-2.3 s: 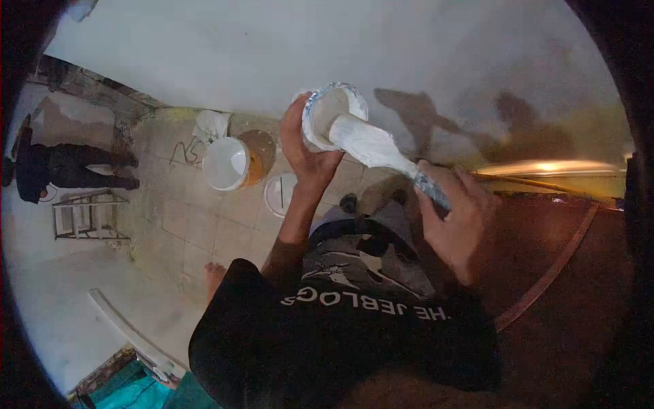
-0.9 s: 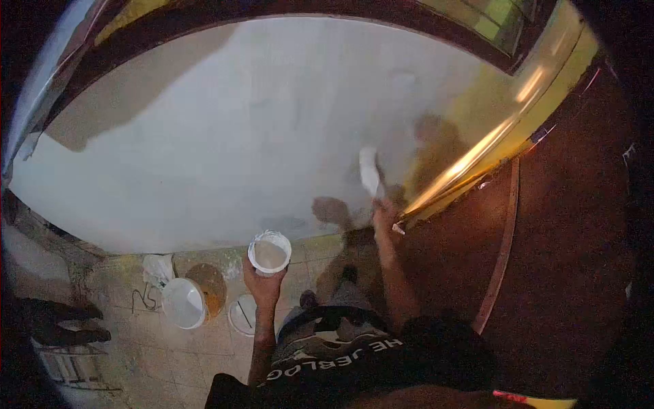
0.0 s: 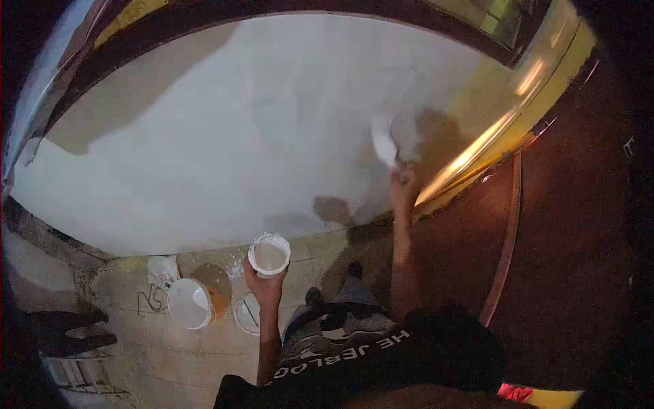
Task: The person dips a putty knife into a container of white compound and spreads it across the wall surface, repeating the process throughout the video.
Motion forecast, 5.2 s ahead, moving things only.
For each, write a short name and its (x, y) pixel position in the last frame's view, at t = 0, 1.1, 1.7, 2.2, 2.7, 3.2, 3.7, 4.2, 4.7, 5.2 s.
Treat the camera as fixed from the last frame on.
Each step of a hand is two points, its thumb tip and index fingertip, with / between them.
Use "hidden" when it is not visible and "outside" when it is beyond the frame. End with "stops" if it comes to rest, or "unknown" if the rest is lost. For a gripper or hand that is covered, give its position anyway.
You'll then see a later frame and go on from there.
white-coated paintbrush: (387, 146) (387, 166) (446, 84) (395, 163) (410, 104) (423, 125) (393, 161) (430, 95) (374, 177) (387, 150)
right hand: (391, 168)/(398, 168) (401, 177)/(407, 173) (463, 115)/(464, 112) (406, 175)/(412, 172) (419, 131)/(426, 132) (432, 142)/(440, 144) (402, 175)/(409, 172) (440, 123)/(443, 125) (387, 185)/(389, 184) (390, 167)/(398, 163)

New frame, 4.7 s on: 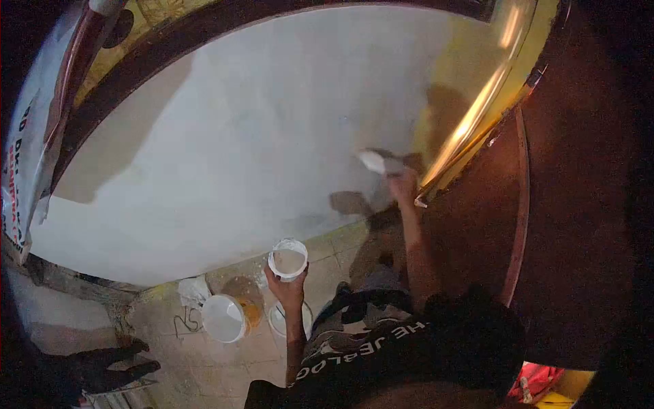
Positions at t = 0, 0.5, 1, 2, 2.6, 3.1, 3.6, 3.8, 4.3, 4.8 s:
white-coated paintbrush: (377, 165) (385, 135) (414, 82) (355, 141) (386, 102) (367, 181) (384, 144) (379, 176) (401, 82) (370, 188)
right hand: (391, 170)/(394, 168) (391, 151)/(398, 145) (425, 117)/(426, 118) (364, 164)/(371, 165) (399, 132)/(398, 133) (378, 184)/(380, 184) (392, 160)/(396, 161) (386, 188)/(394, 183) (413, 118)/(416, 120) (378, 191)/(383, 188)

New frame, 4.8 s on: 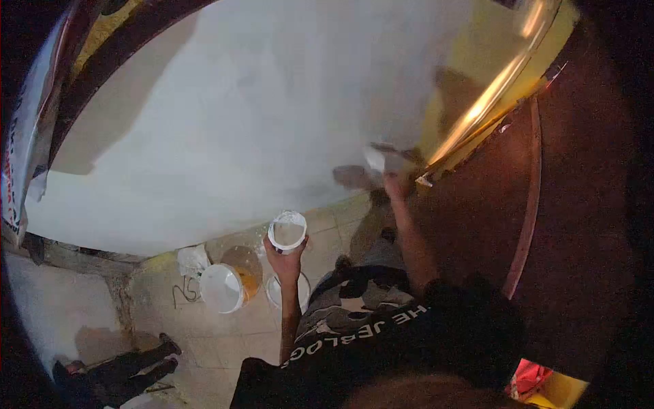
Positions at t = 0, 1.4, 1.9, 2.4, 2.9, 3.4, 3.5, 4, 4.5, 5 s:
white-coated paintbrush: (377, 162) (405, 80) (410, 106) (400, 100) (409, 71) (386, 158) (383, 153) (427, 19) (381, 161) (399, 68)
right hand: (385, 165)/(391, 162) (418, 104)/(425, 105) (419, 116)/(424, 116) (414, 119)/(417, 112) (425, 88)/(433, 90) (397, 164)/(401, 161) (395, 158)/(401, 156) (448, 59)/(452, 59) (391, 167)/(398, 167) (407, 92)/(413, 92)

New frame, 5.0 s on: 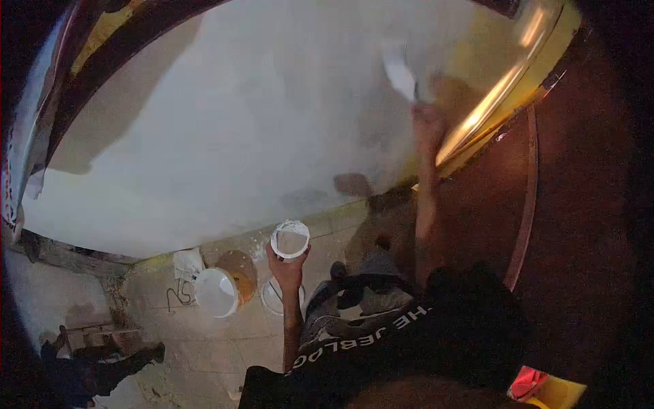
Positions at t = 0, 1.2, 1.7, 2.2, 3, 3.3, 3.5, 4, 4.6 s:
white-coated paintbrush: (403, 79) (368, 174) (411, 62) (429, 62) (422, 69) (410, 140) (429, 71) (370, 188) (408, 80)
right hand: (410, 103)/(416, 103) (383, 177)/(388, 175) (425, 90)/(431, 88) (450, 94)/(456, 95) (432, 100)/(442, 93) (426, 151)/(435, 148) (447, 104)/(451, 106) (378, 189)/(387, 184) (427, 100)/(427, 102)

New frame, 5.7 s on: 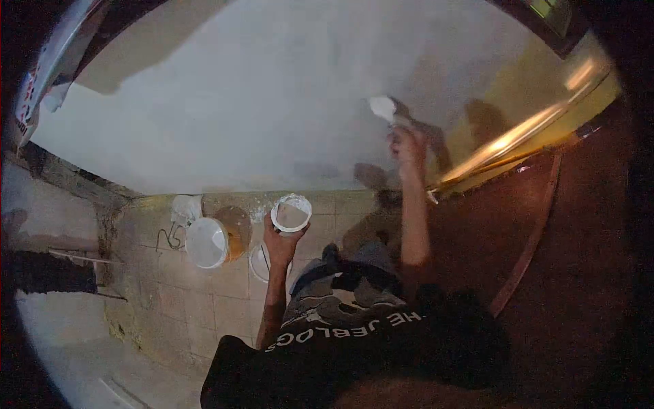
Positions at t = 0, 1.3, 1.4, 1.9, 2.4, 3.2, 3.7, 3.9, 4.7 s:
small white paint container: (291, 214) (280, 201) (272, 199) (269, 192) (277, 209) (292, 176) (319, 179) (313, 194) (309, 204)
white-coated paintbrush: (385, 109) (340, 111) (340, 143) (333, 211) (290, 216) (328, 184) (422, 125) (460, 95) (420, 147)
left hand: (306, 223)/(281, 206) (301, 209)/(266, 192) (292, 206)/(254, 191) (297, 194)/(245, 184) (296, 209)/(242, 206) (306, 187)/(272, 166) (335, 193)/(304, 166) (326, 207)/(299, 181) (323, 217)/(297, 193)
right hand: (394, 124)/(393, 124) (349, 138)/(348, 143) (352, 163)/(355, 166) (409, 242)/(395, 228) (315, 239)/(302, 219) (373, 200)/(375, 185) (435, 168)/(431, 161) (454, 135)/(464, 125) (417, 176)/(424, 165)

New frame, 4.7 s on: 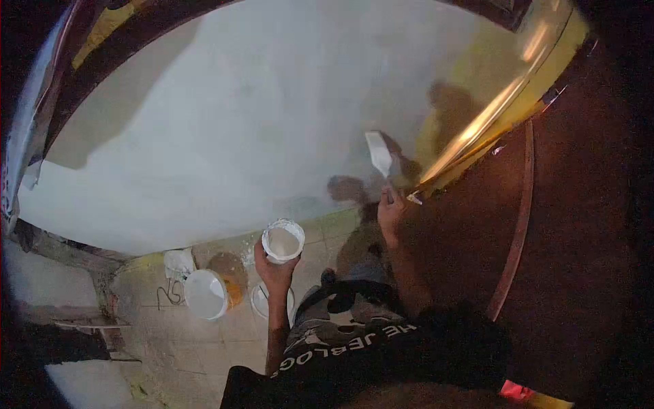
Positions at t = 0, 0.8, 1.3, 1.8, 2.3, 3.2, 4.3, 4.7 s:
white-coated paintbrush: (381, 158) (364, 170) (423, 42) (375, 169) (418, 47) (418, 95) (484, 18) (407, 164)
right hand: (385, 188)/(390, 175) (368, 188)/(373, 183) (435, 77)/(439, 72) (376, 184)/(382, 183) (436, 79)/(440, 75) (435, 109)/(441, 109) (493, 53)/(495, 55) (417, 170)/(425, 164)

